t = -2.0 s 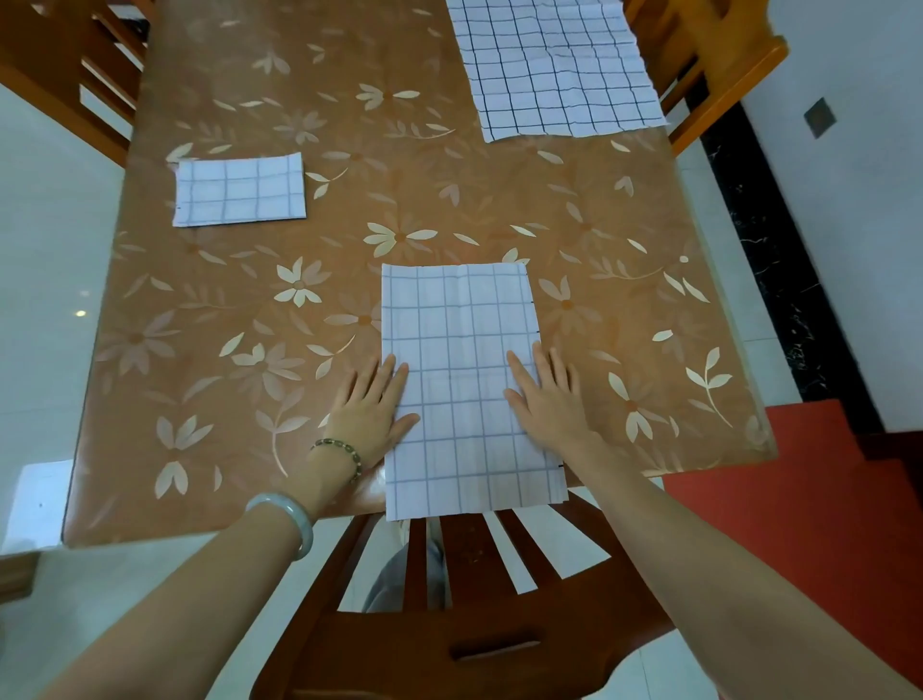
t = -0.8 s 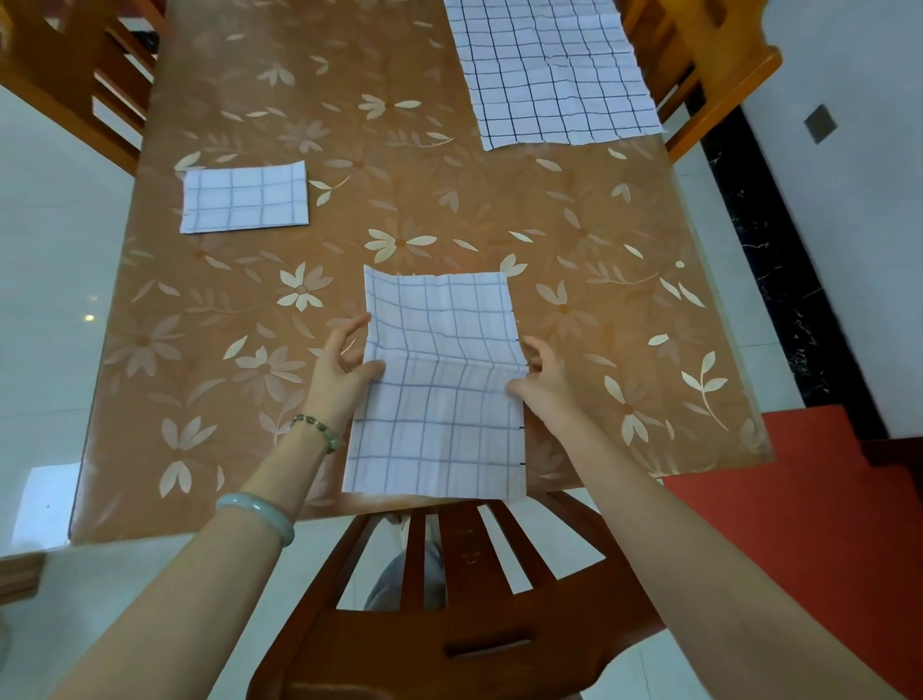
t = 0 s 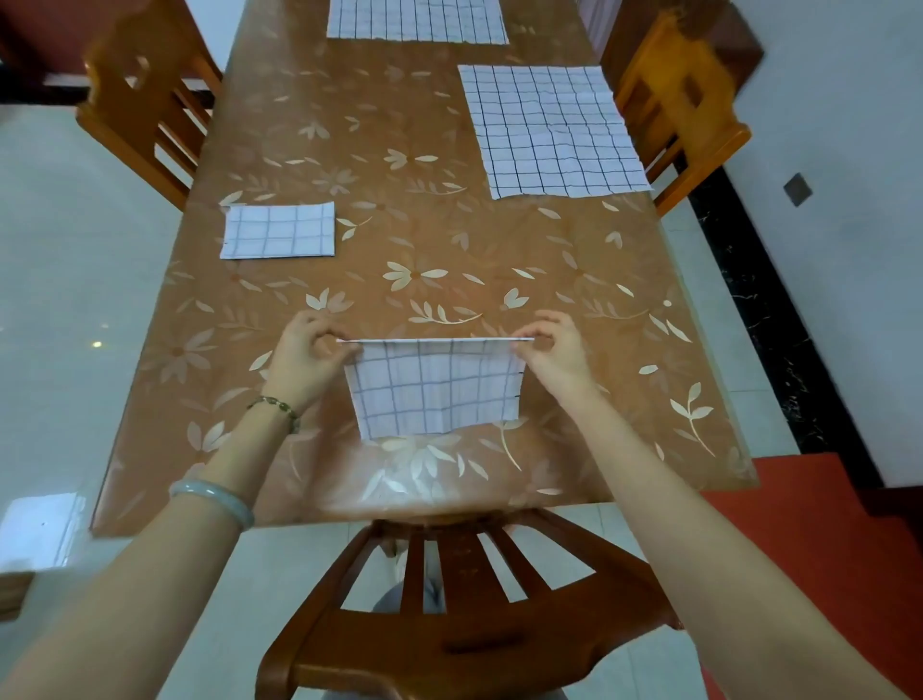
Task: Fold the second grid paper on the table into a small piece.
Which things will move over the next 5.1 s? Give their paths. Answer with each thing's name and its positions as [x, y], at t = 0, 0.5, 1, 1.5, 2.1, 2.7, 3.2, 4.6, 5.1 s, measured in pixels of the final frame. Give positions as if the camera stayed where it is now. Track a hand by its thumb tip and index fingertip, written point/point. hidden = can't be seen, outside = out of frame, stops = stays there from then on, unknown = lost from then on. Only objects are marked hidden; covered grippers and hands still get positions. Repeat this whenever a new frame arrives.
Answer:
white grid paper: [436, 381] [435, 398] [447, 428] [436, 403] [437, 386] [416, 386] [324, 407] [43, 305] [183, 276]
left hand: [356, 348]/[354, 343] [354, 325]/[350, 324] [388, 405]/[365, 374] [399, 361]/[403, 349] [385, 388]/[377, 355] [359, 367]/[357, 368] [255, 396]/[242, 399] outside [95, 247]/[103, 242]
right hand: [513, 345]/[512, 338] [512, 336]/[516, 334] [518, 386]/[518, 385] [460, 362]/[464, 369] [477, 362]/[494, 328] [471, 355]/[478, 358] [383, 391]/[383, 379] [49, 277]/[49, 268] [194, 253]/[207, 249]

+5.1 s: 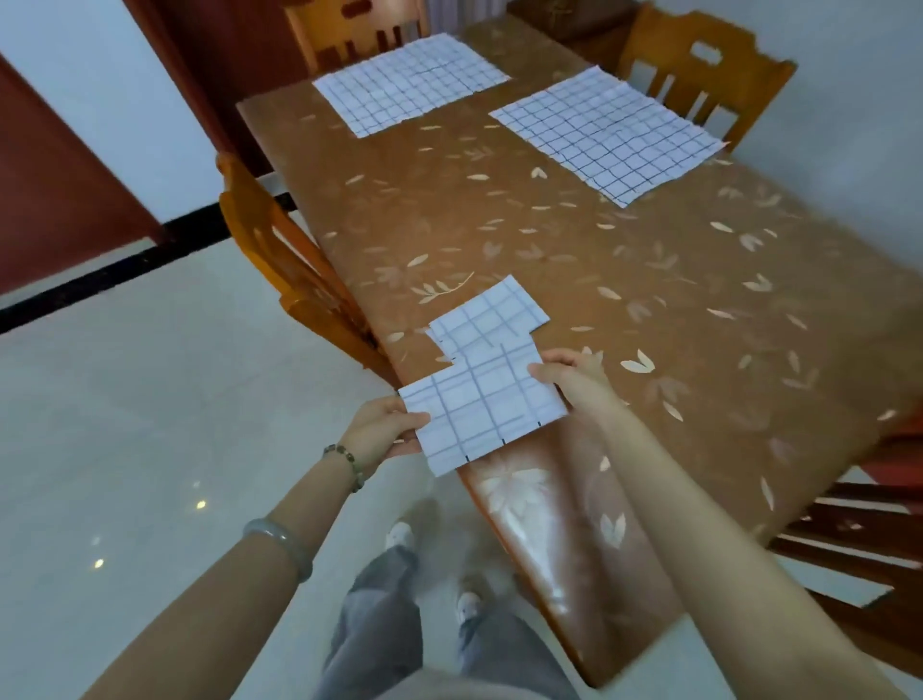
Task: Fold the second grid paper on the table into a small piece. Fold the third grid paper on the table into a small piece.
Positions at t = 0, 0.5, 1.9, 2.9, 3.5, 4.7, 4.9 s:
white grid paper: [483, 403] [527, 400] [544, 377] stops
left hand: [429, 414]/[431, 406] [471, 407]/[472, 408] [510, 349]/[503, 339] [788, 539]/[858, 399] outside outside outside
right hand: [536, 370]/[533, 362] [573, 375]/[576, 369] [603, 348]/[612, 336] outside unknown

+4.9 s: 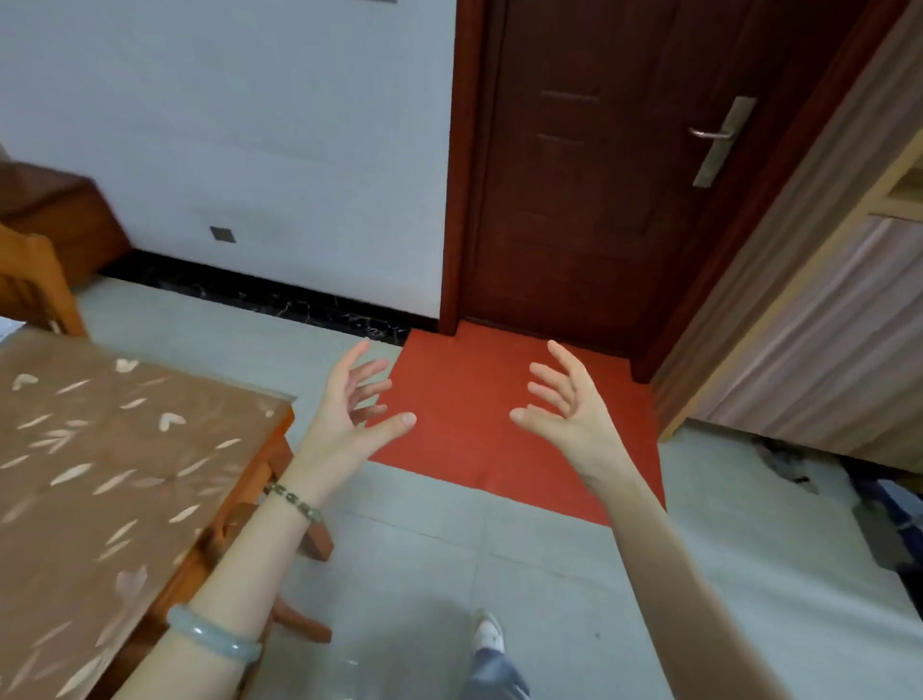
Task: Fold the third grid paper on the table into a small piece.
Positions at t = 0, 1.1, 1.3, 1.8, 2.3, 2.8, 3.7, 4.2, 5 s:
white grid paper: [7, 328] [7, 328] [7, 328] [7, 328] [7, 328] [7, 328] [7, 328] [7, 328] outside
left hand: [418, 417]/[371, 340] [242, 187]/[183, 174] [200, 177]/[138, 168] [99, 162]/[32, 159] outside outside outside outside outside
right hand: [510, 417]/[546, 342] [283, 179]/[274, 142] [240, 168]/[226, 134] [123, 149]/[96, 128] [1, 145]/outside outside outside outside outside

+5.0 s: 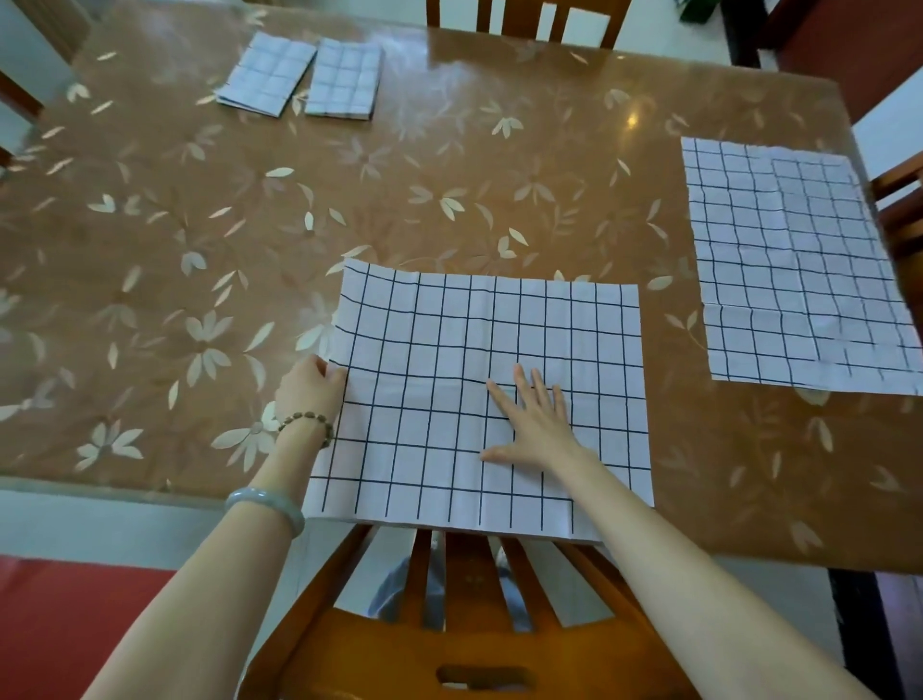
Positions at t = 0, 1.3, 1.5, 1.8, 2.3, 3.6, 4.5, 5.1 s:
white grid paper: [482, 397] [538, 399] [535, 401] [535, 401] [535, 401] [532, 383] [534, 395] [529, 397]
left hand: [334, 372]/[328, 384] [517, 381]/[516, 365] [499, 410]/[480, 366] [502, 448]/[486, 367] [498, 427]/[482, 363] [478, 288]/[480, 281] [442, 388]/[463, 393] [452, 397]/[465, 378]
right hand: [479, 452]/[492, 375] [590, 378]/[591, 373] [597, 395]/[621, 397] [588, 399]/[600, 362] [565, 409]/[573, 381] [605, 295]/[607, 286] [610, 417]/[601, 414] [607, 402]/[590, 391]

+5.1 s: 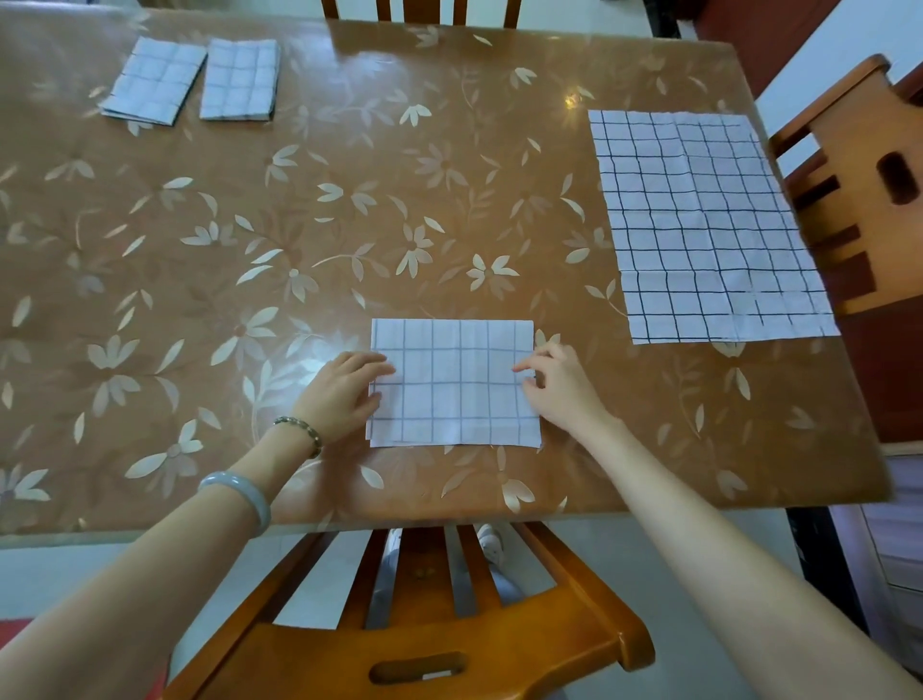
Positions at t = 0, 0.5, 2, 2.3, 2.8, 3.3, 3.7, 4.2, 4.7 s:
white grid paper: [454, 382] [453, 382] [458, 393] [436, 357] [389, 345] [386, 347] [403, 365] [404, 382] [371, 424]
left hand: [375, 393]/[388, 372] [419, 417]/[397, 338] [461, 345]/[444, 336] [434, 321]/[426, 318] [352, 278]/[359, 290] [312, 302]/[317, 291] [341, 360]/[345, 338] [330, 334]/[338, 344] [269, 425]/[283, 418]
right hand: [529, 378]/[514, 369] [459, 408]/[462, 355] [530, 361]/[521, 341] [497, 356]/[541, 315] [456, 333]/[495, 299] [444, 342]/[442, 324] [457, 353]/[454, 343] [465, 346]/[475, 355] [441, 421]/[448, 377]

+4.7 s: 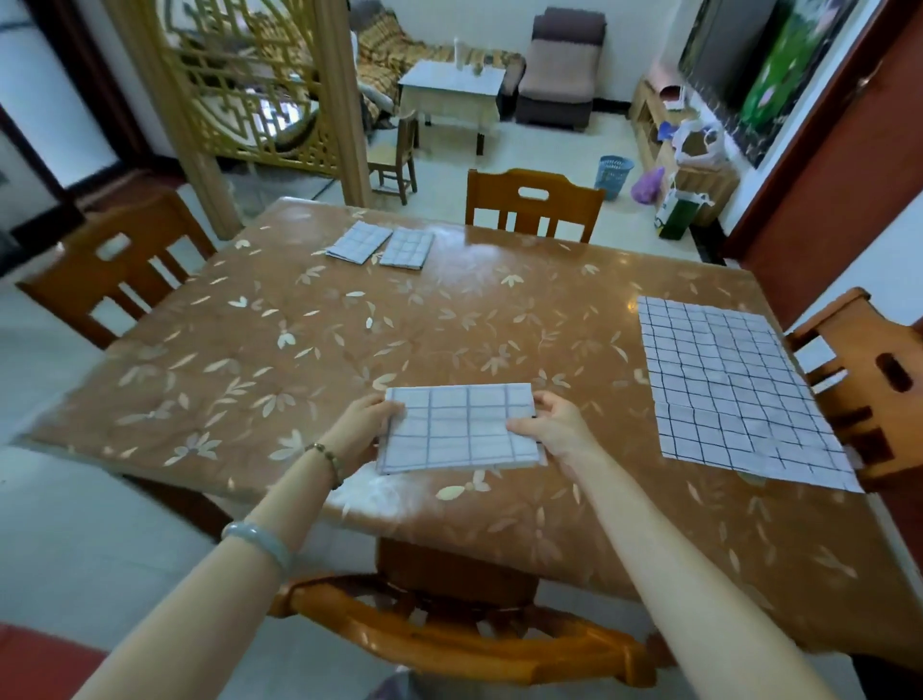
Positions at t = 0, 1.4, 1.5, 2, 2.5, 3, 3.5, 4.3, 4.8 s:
white grid paper: [460, 427] outside outside outside outside outside outside [95, 130] [161, 132]
left hand: [401, 409]/[407, 412] outside outside outside outside outside outside [83, 124]/[91, 120] [162, 120]/[175, 121]
right hand: [507, 430]/[516, 407] [15, 556]/[30, 526] outside/[26, 514] outside outside outside outside [100, 135]/[108, 134] [155, 140]/[159, 136]

